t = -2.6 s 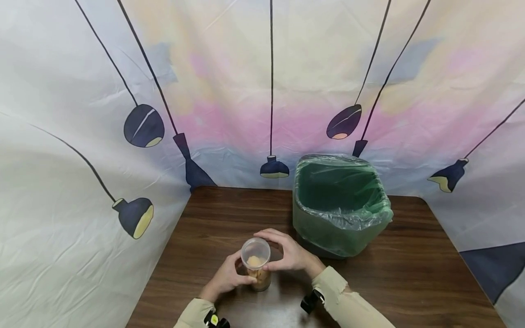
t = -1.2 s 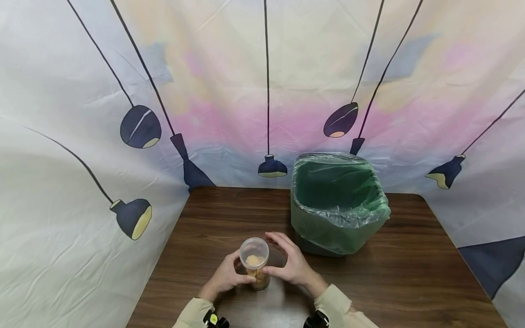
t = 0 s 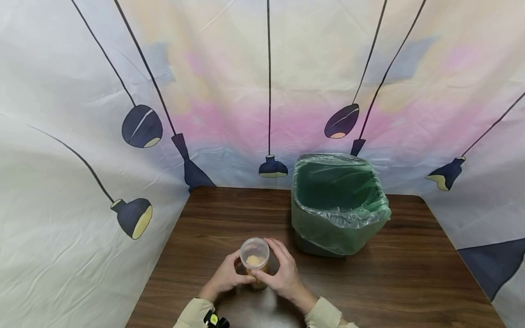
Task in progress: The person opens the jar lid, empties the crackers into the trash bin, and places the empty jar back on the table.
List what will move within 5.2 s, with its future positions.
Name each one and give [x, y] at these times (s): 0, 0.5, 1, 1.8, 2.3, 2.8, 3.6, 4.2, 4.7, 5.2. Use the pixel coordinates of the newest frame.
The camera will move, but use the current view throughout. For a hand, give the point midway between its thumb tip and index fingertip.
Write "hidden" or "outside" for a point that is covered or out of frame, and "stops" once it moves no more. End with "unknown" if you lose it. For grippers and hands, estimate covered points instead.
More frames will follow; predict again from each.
clear round plastic jar lid: [254, 252] [255, 252] [255, 252] [255, 252] [255, 252] [255, 244] [259, 240] [264, 238] [268, 238] [272, 240]
right hand: [251, 256] [250, 255] [251, 254] [252, 252] [252, 252] [253, 245] [256, 241] [261, 239] [265, 238] [269, 241]

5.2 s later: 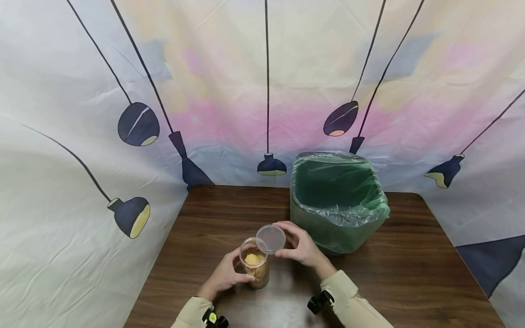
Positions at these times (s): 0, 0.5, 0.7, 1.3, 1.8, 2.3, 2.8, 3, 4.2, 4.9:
clear round plastic jar lid: [271, 239] [275, 241] [277, 241] [280, 242] [282, 246] [282, 249] [283, 251] [283, 253] [281, 259] [283, 261]
right hand: [267, 240] [272, 242] [274, 243] [278, 243] [280, 248] [280, 249] [280, 252] [280, 253] [279, 261] [279, 262]

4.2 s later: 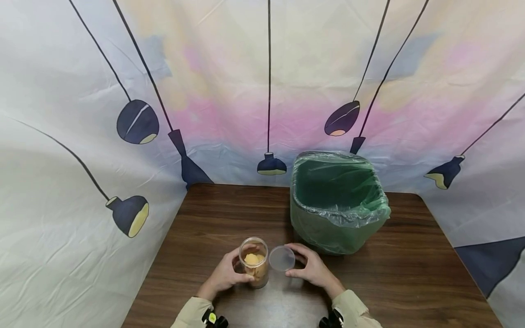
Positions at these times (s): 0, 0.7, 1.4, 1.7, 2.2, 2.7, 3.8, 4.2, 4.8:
clear round plastic jar lid: [281, 259] [283, 261] [285, 262] [285, 263] [285, 267] stops

